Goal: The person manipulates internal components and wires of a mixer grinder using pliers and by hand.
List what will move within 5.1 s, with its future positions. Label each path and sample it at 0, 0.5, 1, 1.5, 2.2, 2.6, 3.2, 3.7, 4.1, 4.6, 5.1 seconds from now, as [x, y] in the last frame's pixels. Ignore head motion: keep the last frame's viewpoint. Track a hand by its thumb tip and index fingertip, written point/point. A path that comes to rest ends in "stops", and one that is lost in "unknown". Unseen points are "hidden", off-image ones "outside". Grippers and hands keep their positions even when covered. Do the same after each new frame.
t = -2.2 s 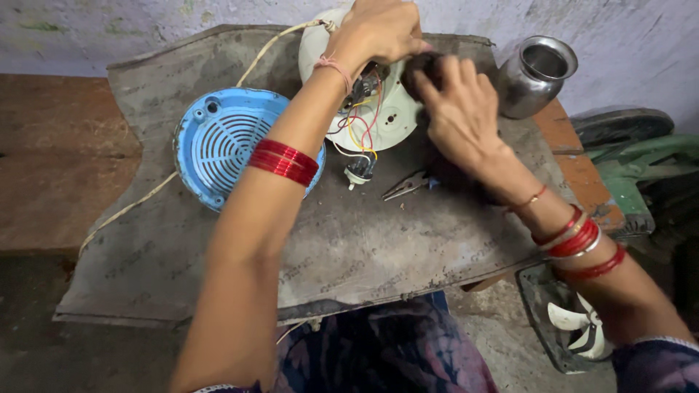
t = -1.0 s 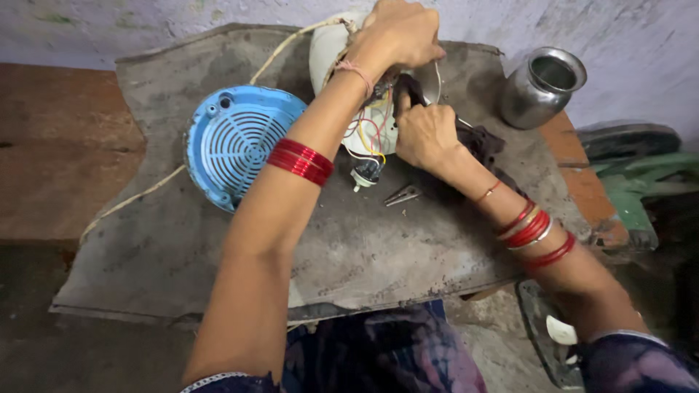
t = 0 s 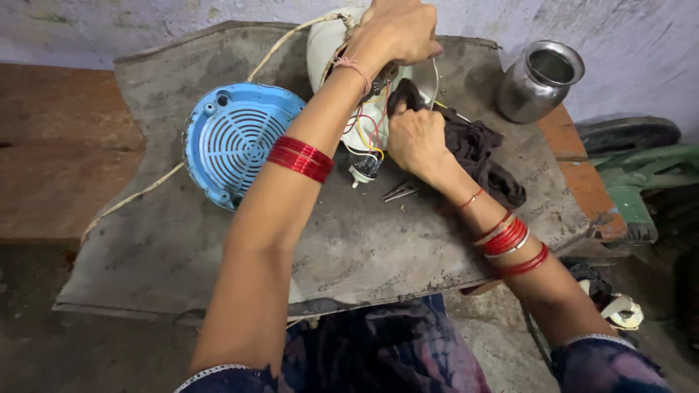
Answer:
dark cleaning cloth: [467, 147] [471, 145] [473, 148] [465, 149] [454, 134] [468, 142] [474, 144] [469, 147] [439, 158] [441, 160] [453, 154]
left hand: [436, 52]/[419, 44] [439, 52]/[424, 43] [437, 53]/[421, 45] [441, 50]/[422, 40] [435, 53]/[417, 40] [439, 49]/[425, 43] [434, 52]/[421, 44] [440, 54]/[424, 40] [458, 38]/[422, 38] [477, 9]/[424, 39] outside
right hand: [400, 129]/[406, 113] [395, 130]/[412, 98] [402, 141]/[410, 98] [400, 143]/[405, 134] [416, 157]/[423, 119] [398, 143]/[411, 93] [406, 143]/[415, 88] [407, 123]/[419, 79] [415, 130]/[429, 87] [416, 122]/[426, 105] [434, 106]/[413, 68]

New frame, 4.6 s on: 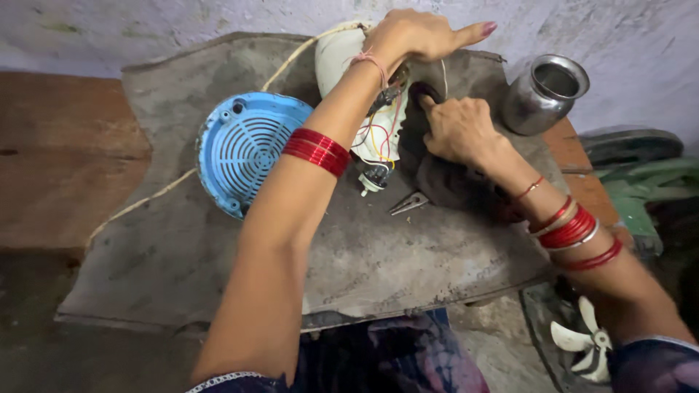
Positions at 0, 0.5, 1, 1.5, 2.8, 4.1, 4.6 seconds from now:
dark cleaning cloth: [453, 172] [466, 167] [466, 165] [466, 160] [482, 155] stops
black rotary switch with white shaft: [374, 177] [374, 177] [374, 177] [374, 177] [375, 170] [394, 131] [395, 133]
left hand: [490, 26]/[436, 54] [501, 8]/[485, 2] [513, 20]/[470, 34] [498, 18]/[422, 59] [402, 196]/[389, 163] [400, 145]/[385, 122] [398, 147]/[387, 125]
right hand: [427, 135]/[437, 118] [445, 119]/[424, 82] [434, 99]/[423, 72] [457, 99]/[432, 66] [468, 59]/[454, 60] [437, 89]/[414, 99] [434, 93]/[413, 104]

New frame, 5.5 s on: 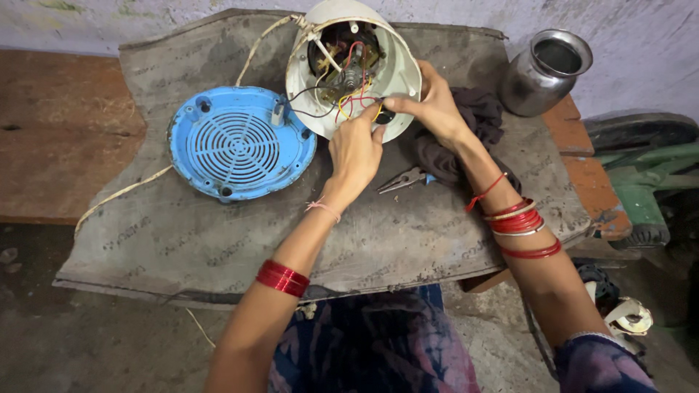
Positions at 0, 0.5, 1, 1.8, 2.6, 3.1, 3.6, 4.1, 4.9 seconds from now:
black rotary switch with white shaft: [383, 112] [382, 111] [383, 112] [383, 112] [383, 114] [382, 110] [376, 108] [376, 100] [386, 103]
left hand: [384, 126]/[381, 103] [371, 160]/[367, 151] [384, 166]/[375, 152] [385, 165]/[375, 155] [389, 169]/[380, 152] [391, 171]/[373, 122] [390, 159]/[371, 109] [397, 130]/[379, 109] [405, 142]/[390, 112]
right hand: [390, 103]/[399, 63] [396, 110]/[395, 68] [399, 109]/[397, 70] [393, 103]/[396, 72] [392, 102]/[396, 71] [392, 102]/[394, 73] [430, 61]/[403, 69] [450, 64]/[413, 56] [428, 70]/[413, 70]

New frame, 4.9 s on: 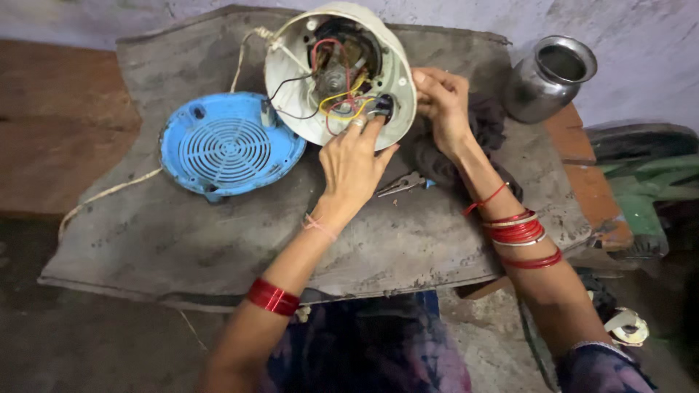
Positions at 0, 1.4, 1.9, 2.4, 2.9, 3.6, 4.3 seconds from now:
white mixer grinder body: [340, 75] [322, 67] [320, 70] [321, 67] [331, 76] [336, 79] [339, 81]
black rotary switch with white shaft: [379, 108] [365, 95] [359, 94] [358, 94] [375, 103] [382, 107] [385, 112]
left hand: [395, 148]/[380, 118] [383, 130]/[377, 123] [380, 124]/[360, 103] [378, 126]/[369, 94] [395, 137]/[382, 95] [393, 144]/[388, 105] [390, 151]/[393, 110]
right hand: [419, 77]/[405, 75] [397, 98]/[390, 104] [393, 95]/[386, 100] [398, 100]/[385, 97] [406, 97]/[402, 107] [407, 95]/[396, 107] [402, 100]/[401, 113]

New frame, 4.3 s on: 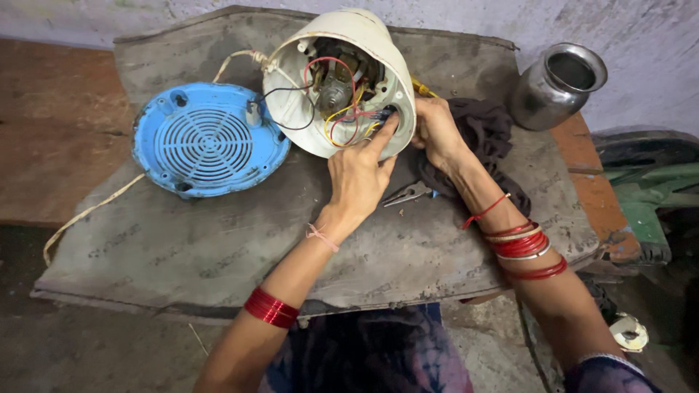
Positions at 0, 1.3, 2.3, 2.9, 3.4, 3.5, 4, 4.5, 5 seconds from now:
white mixer grinder body: [340, 83] [340, 51] [345, 48] [339, 52] [343, 51] [343, 49] [344, 47] [344, 50] [340, 54]
black rotary switch with white shaft: [388, 116] [359, 96] [361, 90] [361, 94] [349, 96] [348, 94] [348, 94] [356, 96] [356, 99]
small metal nut: hidden hidden hidden [455, 92] [455, 81] [455, 79] [381, 78] [358, 94] [358, 97]
left hand: [392, 157]/[396, 113] [346, 124]/[331, 79] [358, 102]/[338, 70] [356, 109]/[334, 77] [345, 107]/[326, 77] [343, 106]/[326, 77] [343, 107]/[325, 75] [354, 115]/[331, 76] [354, 114]/[333, 76]
right hand: [405, 103]/[404, 117] [372, 112]/[368, 96] [490, 69]/[484, 59] [480, 98]/[484, 98] [465, 88]/[464, 92] [466, 86]/[463, 86] [388, 80]/[386, 73] [364, 95]/[361, 91] [369, 95]/[365, 90]

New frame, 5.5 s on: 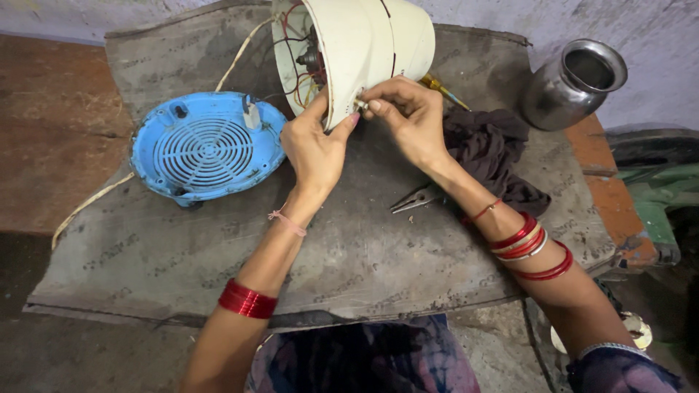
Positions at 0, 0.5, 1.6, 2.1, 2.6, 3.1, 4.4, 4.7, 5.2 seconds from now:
black rotary switch with white shaft: [362, 105] [370, 103] [373, 101] [373, 96] [374, 103] [376, 106] stops
left hand: [358, 111]/[341, 75] [363, 116]/[343, 81] [365, 116]/[347, 79] [368, 117]/[348, 75] [366, 111]/[351, 79] [366, 122]/[351, 85] [364, 129]/[347, 90] stops
right hand: [373, 101]/[368, 95] [373, 101]/[371, 93] [385, 106]/[385, 94] [375, 104]/[381, 88] [377, 109]/[379, 91] [372, 111]/[380, 99] stops

